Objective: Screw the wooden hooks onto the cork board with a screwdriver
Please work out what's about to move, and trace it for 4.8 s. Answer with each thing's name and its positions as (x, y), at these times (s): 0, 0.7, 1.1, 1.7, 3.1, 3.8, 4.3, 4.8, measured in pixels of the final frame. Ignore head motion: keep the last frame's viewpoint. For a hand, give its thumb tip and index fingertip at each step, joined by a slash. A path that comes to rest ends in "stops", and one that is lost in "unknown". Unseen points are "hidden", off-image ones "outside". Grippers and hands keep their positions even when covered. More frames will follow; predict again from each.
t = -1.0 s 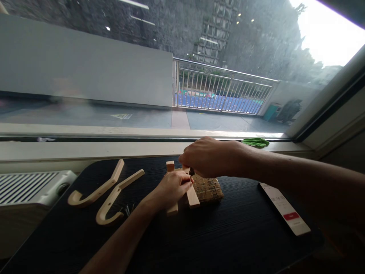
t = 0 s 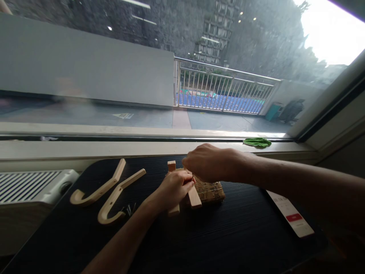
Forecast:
left hand: (194, 182)/(189, 192) (194, 183)/(191, 190) (196, 182)/(192, 190) (196, 181)/(192, 189) (195, 182)/(194, 177) (192, 182)/(191, 187) (190, 181)/(187, 190) (191, 180)/(187, 190)
right hand: (199, 173)/(199, 176) (198, 175)/(195, 178) (194, 176)/(193, 175) (197, 174)/(198, 174) (190, 175)/(190, 164) (196, 174)/(197, 174) (194, 175)/(194, 172) (193, 169)/(195, 171)

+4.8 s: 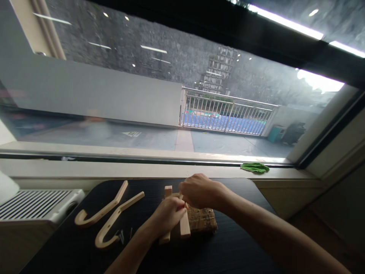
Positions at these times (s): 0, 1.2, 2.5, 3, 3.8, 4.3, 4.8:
left hand: (186, 207)/(181, 218) (187, 208)/(183, 215) (190, 208)/(184, 217) (191, 209)/(188, 215) (193, 210)/(188, 217) (191, 210)/(188, 216) (186, 208)/(185, 216)
right hand: (187, 197)/(188, 198) (184, 194)/(189, 188) (186, 194)/(191, 193) (190, 195)/(189, 193) (187, 194)/(186, 193) (182, 192)/(190, 188) (187, 197)/(186, 198)

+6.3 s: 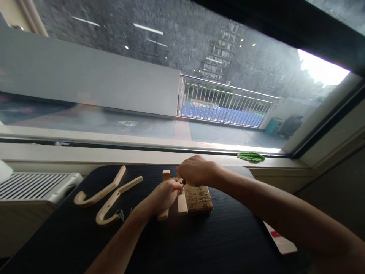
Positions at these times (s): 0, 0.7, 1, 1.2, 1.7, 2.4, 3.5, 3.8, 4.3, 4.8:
small black screwdriver: (184, 181) (184, 182) (184, 181) (183, 182) (184, 176) (185, 174) (186, 177) (186, 178) (187, 181) (189, 175)
wooden hook: (165, 196) (165, 196) (165, 196) (165, 196) (165, 196) (165, 196) (165, 196) (165, 196) (169, 189) (170, 182)
left hand: (181, 189)/(183, 197) (181, 189)/(182, 198) (181, 190)/(180, 200) (182, 190)/(180, 200) (181, 188)/(185, 192) (183, 190)/(186, 192) (181, 198)/(186, 189) (180, 221)/(182, 189) (178, 227)/(181, 193) (186, 210)/(185, 184)
right hand: (188, 179)/(183, 179) (187, 181)/(183, 180) (185, 177)/(185, 180) (185, 178)/(186, 180) (188, 177)/(181, 174) (188, 171)/(181, 164) (189, 172)/(182, 168) (189, 174)/(182, 169) (189, 179)/(181, 175) (191, 174)/(184, 170)

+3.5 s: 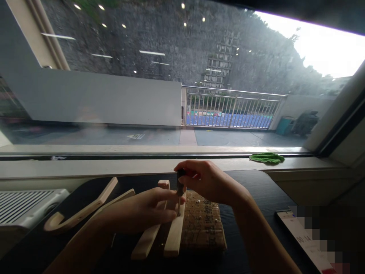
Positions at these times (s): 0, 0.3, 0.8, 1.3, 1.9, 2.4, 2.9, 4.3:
small black screwdriver: (180, 186) (181, 187) (180, 191) (185, 183) (187, 181) (186, 175) stops
cork board: (196, 221) (196, 221) (199, 225) (200, 208) stops
wooden hook: (177, 224) (180, 224) (179, 225) (184, 210) (184, 207) stops
wooden hook: (153, 227) (153, 227) (163, 204) (165, 195) (167, 195) (163, 209) stops
metal screw: (179, 212) (180, 214) (180, 214) (184, 200) stops
left hand: (177, 217)/(185, 203) (174, 256)/(181, 203) (172, 268)/(180, 209) (185, 236)/(185, 196) (185, 229)/(189, 195) (189, 192)/(188, 200) (191, 190)/(190, 200) (192, 193)/(193, 198)
right hand: (184, 179)/(175, 173) (184, 181)/(175, 175) (183, 189)/(173, 184) (187, 181)/(177, 176) (190, 176)/(181, 171) (189, 172)/(179, 163) (187, 171)/(177, 165) (188, 172)/(182, 165)

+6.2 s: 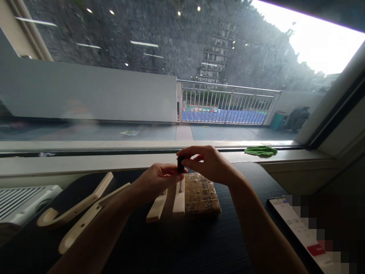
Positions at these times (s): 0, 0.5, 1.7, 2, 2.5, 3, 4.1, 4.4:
left hand: (186, 176)/(192, 169) (187, 176)/(194, 172) (180, 177)/(185, 170) (178, 168)/(182, 159) (181, 170)/(186, 163) (178, 169)/(181, 164) (174, 188)/(176, 192) (180, 191)/(183, 196)

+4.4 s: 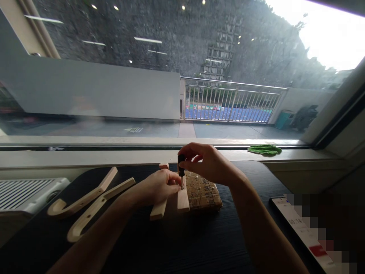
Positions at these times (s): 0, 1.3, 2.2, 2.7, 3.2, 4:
left hand: (182, 187)/(184, 192) (187, 185)/(185, 192) (186, 177)/(185, 184) (186, 177)/(185, 184) (189, 175)/(187, 176) (188, 173)/(185, 173)

